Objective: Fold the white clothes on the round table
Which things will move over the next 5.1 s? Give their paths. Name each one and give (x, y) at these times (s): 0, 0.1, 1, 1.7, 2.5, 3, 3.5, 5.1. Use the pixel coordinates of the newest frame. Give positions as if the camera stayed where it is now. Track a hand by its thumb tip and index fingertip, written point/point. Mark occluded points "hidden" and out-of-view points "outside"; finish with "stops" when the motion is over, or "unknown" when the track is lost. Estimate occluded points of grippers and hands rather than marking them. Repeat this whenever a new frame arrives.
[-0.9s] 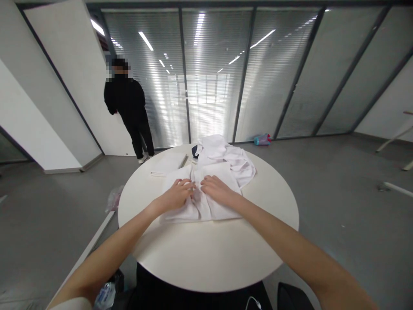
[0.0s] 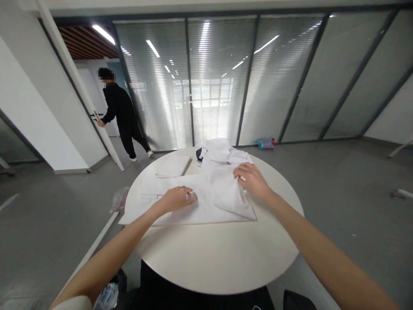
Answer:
white coat: (199, 198) (199, 198) (213, 217) (210, 215) (208, 220) (203, 210) (191, 208) hidden
left hand: (193, 200)/(192, 194) (195, 204)/(193, 194) (187, 208)/(186, 207) (185, 202)/(193, 198) (181, 211)/(185, 203) (181, 207)/(185, 206) (151, 155)/(153, 160) (196, 169)/(190, 159)
right hand: (239, 177)/(234, 180) (263, 174)/(257, 176) (208, 193)/(209, 196) (203, 160)/(202, 147) (201, 186)/(200, 183) (216, 130)/(218, 136) (241, 137)/(244, 139) (211, 145)/(202, 147)

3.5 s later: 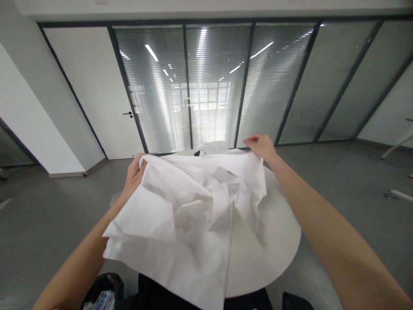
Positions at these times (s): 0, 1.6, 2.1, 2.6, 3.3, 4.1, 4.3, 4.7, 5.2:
white coat: (190, 211) hidden (211, 184) (235, 170) (220, 167) (222, 161) stops
white coat: (174, 169) (174, 169) (174, 169) (174, 169) (175, 169) (166, 181) (167, 187) (164, 177) (203, 194)
left hand: (151, 159)/(152, 164) (195, 173)/(189, 163) (193, 157)/(188, 144) (209, 208)/(223, 200) (174, 180)/(173, 176) (143, 175)/(141, 171) (149, 180)/(142, 175) (145, 179)/(144, 184) (145, 183)/(144, 175)
right hand: (239, 141)/(241, 143) (209, 150)/(200, 152) (235, 166)/(205, 175) (253, 148)/(256, 140) (211, 171)/(211, 155) (183, 205)/(186, 196) (179, 206)/(185, 195) (184, 169)/(181, 170) (281, 168)/(283, 171)

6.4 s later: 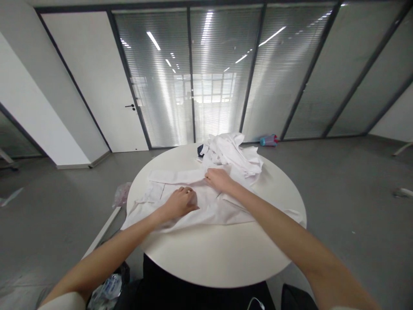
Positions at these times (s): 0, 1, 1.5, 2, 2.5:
white coat: (206, 202) (222, 198) (227, 201) (229, 195) (228, 195)
left hand: (198, 205)/(194, 200) (151, 180)/(152, 181) (192, 192)/(200, 181) (196, 168)/(199, 164) (203, 185)/(203, 182)
right hand: (206, 178)/(209, 181) (267, 152)/(263, 144) (223, 205)/(220, 193) (228, 126)/(226, 126) (214, 178)/(210, 174)

